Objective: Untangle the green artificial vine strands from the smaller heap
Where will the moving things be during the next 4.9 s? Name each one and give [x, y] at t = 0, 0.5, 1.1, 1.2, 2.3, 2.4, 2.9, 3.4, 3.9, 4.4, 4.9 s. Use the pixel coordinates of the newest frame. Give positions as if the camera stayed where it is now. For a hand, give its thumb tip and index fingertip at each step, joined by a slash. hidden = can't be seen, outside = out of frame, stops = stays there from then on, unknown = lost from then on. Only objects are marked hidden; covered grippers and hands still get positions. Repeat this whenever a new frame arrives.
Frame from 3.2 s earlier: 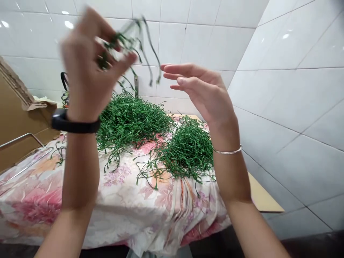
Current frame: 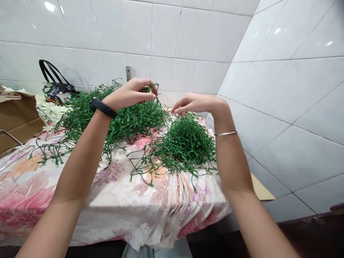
green artificial vine strand: [152, 90] [157, 94] [155, 88] [157, 86] [161, 93] [162, 92] [160, 95] [159, 96] [158, 98] [147, 105] [146, 108]
left hand: [158, 98]/[158, 97] [162, 100]/[160, 97] [159, 91]/[160, 89] [157, 92]/[160, 87] [166, 97]/[162, 95] [166, 98]/[161, 97] [158, 99]/[158, 99] [155, 99]/[159, 99] [164, 89]/[160, 101] [162, 90]/[149, 98] [160, 87]/[148, 94]
right hand: [174, 114]/[173, 116] [162, 94]/[157, 95] [164, 87]/[162, 91] [168, 82]/[166, 87] [162, 90]/[168, 90] [161, 91]/[168, 89] [164, 97]/[163, 94] [165, 93]/[166, 100] [163, 91]/[164, 100] [163, 92]/[165, 101] [162, 87]/[169, 97]

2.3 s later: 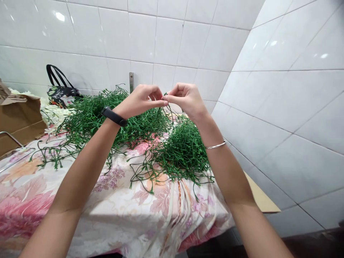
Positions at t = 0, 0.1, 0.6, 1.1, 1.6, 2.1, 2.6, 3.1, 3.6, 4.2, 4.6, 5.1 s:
green artificial vine strand: [164, 100] [164, 99] [162, 101] [161, 102] [161, 104] [150, 111] [148, 114] [143, 109] [153, 100] [160, 97] [158, 100] [156, 102]
left hand: [169, 104]/[164, 102] [168, 105]/[164, 103] [160, 105]/[160, 106] [158, 105]/[162, 106] [167, 96]/[162, 107] [165, 97]/[151, 104] [163, 94]/[151, 101] [156, 73]/[144, 88] [156, 93]/[163, 95] [163, 102]/[166, 94] [164, 107]/[162, 103] [162, 105]/[164, 104]
right hand: [165, 97]/[171, 97] [164, 98]/[170, 96] [167, 103]/[165, 100] [168, 100]/[168, 106] [166, 98]/[166, 107] [165, 99]/[168, 108] [165, 95]/[171, 104] [171, 85]/[177, 98] [171, 121]/[174, 123] [166, 98]/[169, 100] [159, 102]/[165, 106] [159, 103]/[163, 110]

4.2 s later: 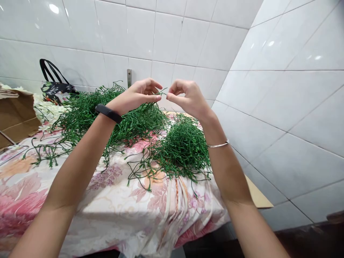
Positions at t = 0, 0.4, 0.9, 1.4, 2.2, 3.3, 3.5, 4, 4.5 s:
green artificial vine strand: [158, 94] [157, 97] [155, 99] [159, 97] [138, 104] [146, 99] [151, 103] [158, 103] [155, 92]
left hand: [161, 99]/[164, 91] [163, 105]/[160, 100] [160, 102]/[162, 101] [161, 99]/[159, 105] [155, 79]/[151, 90] [153, 93]/[155, 102] [156, 101]/[159, 107] [161, 103]/[162, 104] [166, 89]/[158, 89]
right hand: [165, 95]/[167, 97] [157, 99]/[163, 103] [157, 100]/[161, 107] [162, 95]/[160, 105] [164, 78]/[171, 93] [171, 119]/[169, 116] [173, 122]/[169, 115] [166, 91]/[173, 93] [163, 86]/[177, 80]

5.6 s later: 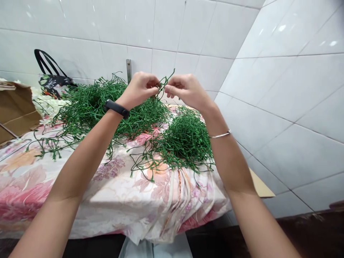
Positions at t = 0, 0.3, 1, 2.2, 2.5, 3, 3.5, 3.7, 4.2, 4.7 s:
green artificial vine strand: [162, 86] [161, 85] [161, 88] [159, 91] [159, 92] [161, 90] [155, 85] [159, 87] [160, 88] [156, 83]
right hand: [164, 88]/[166, 93] [165, 83]/[166, 87] [164, 83]/[166, 82] [162, 96]/[159, 91] [166, 96]/[161, 93] [167, 89]/[160, 87] [173, 87]/[163, 86] [166, 93]/[160, 91] [157, 95]/[157, 97] [160, 84]/[159, 85]

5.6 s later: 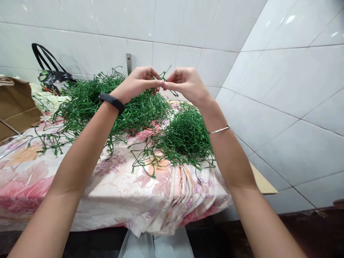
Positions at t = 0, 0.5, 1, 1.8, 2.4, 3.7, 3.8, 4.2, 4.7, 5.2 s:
green artificial vine strand: [163, 79] [162, 81] [161, 82] [162, 80] [163, 82] [150, 75] [146, 77] [152, 80] [160, 80] [163, 82]
left hand: [164, 85]/[163, 83] [162, 84]/[161, 81] [164, 90]/[161, 86] [162, 87]/[157, 89] [163, 87]/[159, 91] [159, 75]/[150, 79] [156, 75]/[148, 80] [158, 74]/[156, 80] [167, 74]/[167, 76] [166, 87]/[165, 79]
right hand: [161, 85]/[167, 84] [164, 78]/[165, 84] [159, 90]/[164, 96] [165, 86]/[168, 92] [169, 86]/[175, 91] [165, 77]/[168, 87] [168, 79]/[170, 88] [173, 107]/[177, 102] [160, 92]/[167, 97] [164, 85]/[166, 88]

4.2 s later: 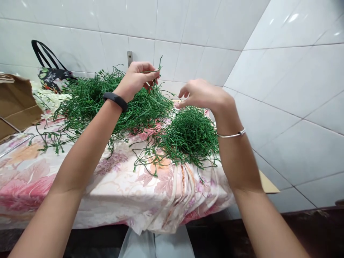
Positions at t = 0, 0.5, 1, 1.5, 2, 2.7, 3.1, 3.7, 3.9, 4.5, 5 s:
green artificial vine strand: [155, 77] [163, 77] [167, 80] [166, 79] [169, 79] [163, 79] [163, 81] [163, 81] [161, 84] [167, 81] [161, 88]
left hand: [161, 71]/[159, 78] [171, 71]/[171, 74] [169, 85]/[168, 77] [166, 88]/[167, 78] [170, 86]/[170, 79] [164, 90]/[168, 82] [164, 93]/[167, 83] [163, 92]/[166, 84] [165, 93]/[167, 86] [168, 84]/[164, 91] [166, 80]/[162, 88]
right hand: [176, 105]/[180, 100] [163, 90]/[170, 95] [167, 83]/[169, 86] [168, 86]/[168, 86] [170, 81]/[180, 84] [166, 84]/[167, 81] [165, 88]/[165, 85] [164, 91]/[166, 88] [165, 92]/[166, 92] [169, 83]/[168, 87] [171, 71]/[179, 81]

